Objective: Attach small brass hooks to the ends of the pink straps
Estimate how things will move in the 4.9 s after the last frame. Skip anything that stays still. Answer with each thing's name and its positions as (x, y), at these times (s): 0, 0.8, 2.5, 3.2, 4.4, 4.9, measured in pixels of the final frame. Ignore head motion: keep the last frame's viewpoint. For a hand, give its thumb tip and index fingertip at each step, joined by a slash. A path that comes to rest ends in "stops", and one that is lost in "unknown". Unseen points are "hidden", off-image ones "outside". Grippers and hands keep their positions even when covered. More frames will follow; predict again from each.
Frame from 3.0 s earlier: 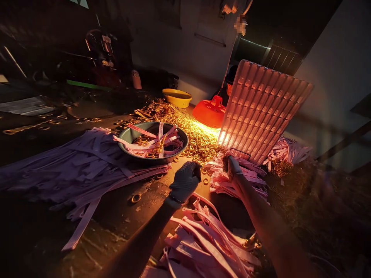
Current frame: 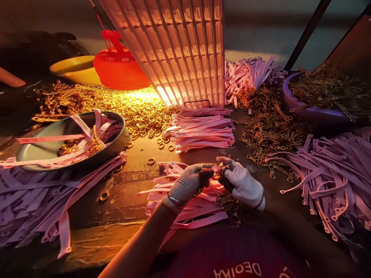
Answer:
handful of brass rings: (201, 185) (203, 182) hidden (207, 193) (210, 188) (211, 184)
small brass hook: hidden hidden (249, 158) (217, 165) (225, 170) (224, 174)
left hand: (215, 170)/(215, 175) (213, 177)/(208, 184) unknown
right hand: (224, 180)/(220, 177) (224, 181)/(217, 177) (246, 160)/(245, 158) (223, 177)/(212, 170) (234, 179)/(226, 177) (223, 178)/(226, 183)

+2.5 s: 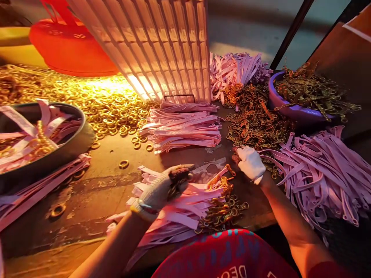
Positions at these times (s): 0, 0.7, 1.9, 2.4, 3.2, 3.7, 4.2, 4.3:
handful of brass rings: hidden (190, 200) (193, 195) (195, 190) (188, 183) (182, 186) (187, 191) (188, 191)
pink strap: hidden hidden hidden hidden (184, 144) (166, 162) (168, 166) (168, 166)
small brass hook: (235, 158) (201, 168) (211, 173) (209, 177) hidden hidden hidden hidden
right hand: (233, 160)/(232, 158) (207, 180)/(196, 173) (219, 181)/(211, 179) (208, 181)/(211, 186) (213, 136)/(215, 138) (205, 177)/(206, 179) (216, 185)/(208, 183) (213, 186)/(206, 182)

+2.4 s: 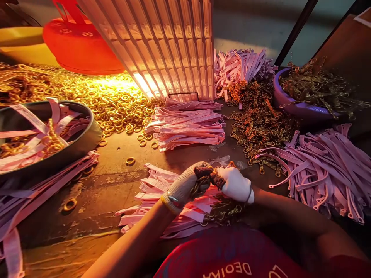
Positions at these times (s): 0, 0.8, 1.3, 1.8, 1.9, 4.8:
handful of brass rings: (201, 185) (194, 179) (189, 181) (194, 186) (194, 187) (185, 175)
pink strap: hidden (189, 141) (173, 157) (175, 162) (174, 161) (171, 162)
left hand: (213, 169)/(209, 173) (205, 164)/(207, 166) (200, 167)/(203, 164) (206, 171)/(202, 177) (206, 172)/(203, 178) (193, 164)/(198, 161)
right hand: (213, 177)/(216, 182) (217, 133)/(219, 135) (211, 173)/(212, 175) (221, 181)/(213, 179) (218, 182)/(211, 178) (238, 147)/(236, 146)

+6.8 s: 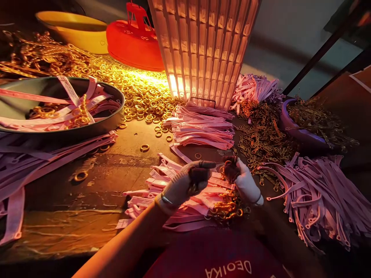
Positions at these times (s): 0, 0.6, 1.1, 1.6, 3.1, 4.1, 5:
handful of brass rings: (196, 184) (204, 190) (210, 186) (203, 168) (198, 189) (203, 187) (192, 183)
bunch of small brass hooks: (229, 169) (223, 170) (218, 182) (227, 154) (212, 178) (213, 182) hidden
left hand: (209, 171)/(214, 166) (217, 176)/(211, 181) (219, 176)/(216, 181) (214, 157)/(215, 159) (213, 176)/(207, 182) (213, 182)/(212, 187) (200, 168)/(206, 170)
right hand: (224, 168)/(224, 161) (222, 177)/(216, 171) (221, 186)/(221, 181) (227, 155)/(225, 153) (220, 187)/(214, 184) (220, 186)/(215, 181) (236, 153)/(236, 147)

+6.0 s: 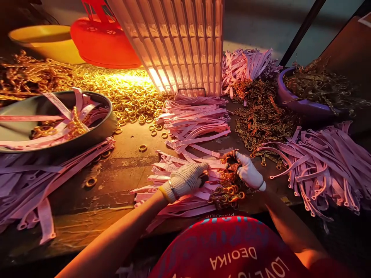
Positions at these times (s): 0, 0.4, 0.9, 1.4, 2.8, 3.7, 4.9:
handful of brass rings: (202, 178) (195, 171) (200, 173) (193, 164) (193, 179) (195, 178) (189, 160)
bunch of small brass hooks: (232, 161) (228, 165) (226, 167) (216, 169) (210, 161) (222, 160) (218, 154)
left hand: (205, 178)/(207, 175) (202, 170)/(201, 172) (201, 176)/(202, 176) (196, 166)/(196, 167) (203, 166)/(205, 168) (209, 165)/(205, 169) (191, 147)/(197, 147)
right hand: (230, 165)/(223, 158) (224, 168)/(218, 161) (226, 175)/(220, 171) (225, 178)/(216, 173) (205, 163)/(202, 164) (222, 154)/(212, 159) (215, 155)/(217, 156)

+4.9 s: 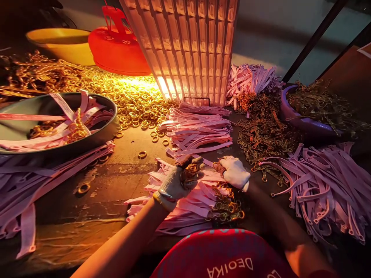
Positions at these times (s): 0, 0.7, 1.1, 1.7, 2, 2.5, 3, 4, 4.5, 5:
handful of brass rings: (190, 172) (204, 179) (193, 192) (202, 194) (200, 198) (198, 198) (198, 201) hidden hidden hidden
bunch of small brass hooks: (219, 167) (222, 174) (215, 177) (212, 185) (215, 189) (210, 188) (213, 185) (219, 192) hidden hidden
left hand: (193, 159)/(199, 160) (219, 175)/(220, 171) (208, 174)/(205, 179) (213, 187)/(211, 192) (212, 186)/(210, 192) (209, 187)/(206, 192) (211, 185)/(211, 190) (188, 186)/(190, 185) (200, 168)/(196, 171) (197, 166)/(198, 165)
right hand: (216, 168)/(218, 169) (223, 174)/(217, 178) (220, 187)/(215, 184) (223, 182)/(219, 183) (222, 192)/(216, 183) (214, 193)/(211, 187) (219, 189)/(214, 181) (221, 198)/(220, 192) (244, 145)/(242, 142) (244, 145)/(241, 143)

